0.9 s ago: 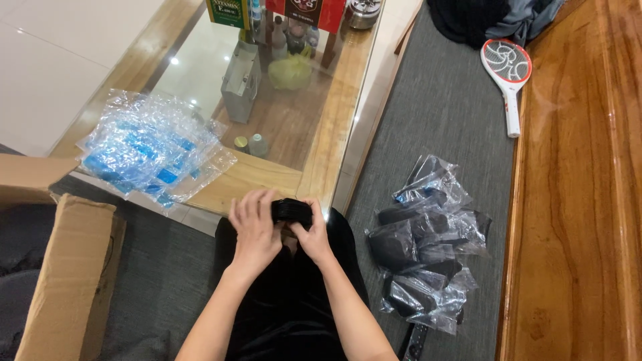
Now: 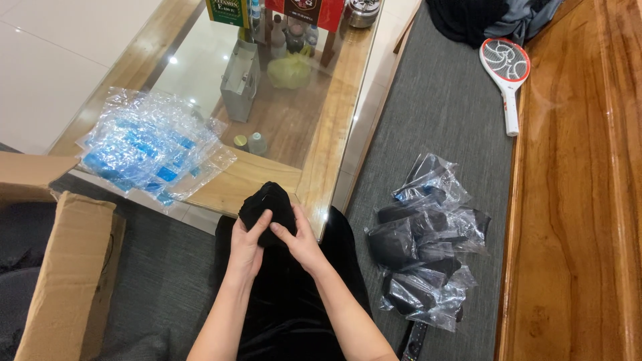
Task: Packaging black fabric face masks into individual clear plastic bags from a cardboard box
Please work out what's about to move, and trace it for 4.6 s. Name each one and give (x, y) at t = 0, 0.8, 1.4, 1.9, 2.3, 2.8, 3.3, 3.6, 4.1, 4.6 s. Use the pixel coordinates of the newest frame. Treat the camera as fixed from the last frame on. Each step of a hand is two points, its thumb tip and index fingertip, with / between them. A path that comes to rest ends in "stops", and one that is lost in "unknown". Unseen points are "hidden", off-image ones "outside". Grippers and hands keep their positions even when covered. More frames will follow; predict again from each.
folded black fabric mask bundle: (268, 211) (294, 191) (289, 195) (319, 191) (302, 200) (294, 209) (297, 209) (295, 211) (296, 208) (294, 205)
clear plastic bag with blue stripes: hidden hidden (144, 157) (252, 188) (247, 186) (254, 173) (261, 172) (257, 176) (266, 184) (275, 181)
left hand: (274, 210)/(265, 201) (216, 174)/(188, 155) (138, 161)/(137, 158) (267, 220)/(255, 199) (271, 198)/(268, 198) (261, 196)/(264, 195) (275, 202)/(277, 191) (265, 200)/(271, 194) (275, 207)/(285, 195) (282, 210)/(292, 198)
right hand: (270, 224)/(278, 203) (295, 197)/(299, 189) (290, 200)/(294, 199) (322, 194)/(326, 189) (303, 205)/(311, 194) (294, 210)/(300, 205) (295, 215)/(300, 201) (296, 217)/(301, 206) (293, 214)/(299, 203) (288, 214)/(297, 202)

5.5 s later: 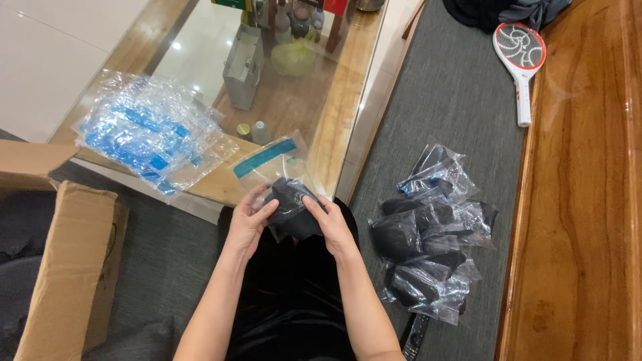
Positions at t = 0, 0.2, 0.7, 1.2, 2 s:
folded black fabric mask bundle: (294, 207) (296, 199) (294, 209) (260, 199) (302, 199)
clear plastic bag with blue stripes: (281, 185) (287, 187) (288, 206) (262, 200) (295, 198)
left hand: (277, 203)/(268, 185) (292, 207)/(284, 193) (264, 210)/(258, 180) (252, 203)/(251, 189) (291, 211)/(283, 177)
right hand: (299, 197)/(299, 196) (309, 189)/(307, 191) (298, 221)/(306, 195) (319, 204)/(346, 179) (298, 211)/(313, 187)

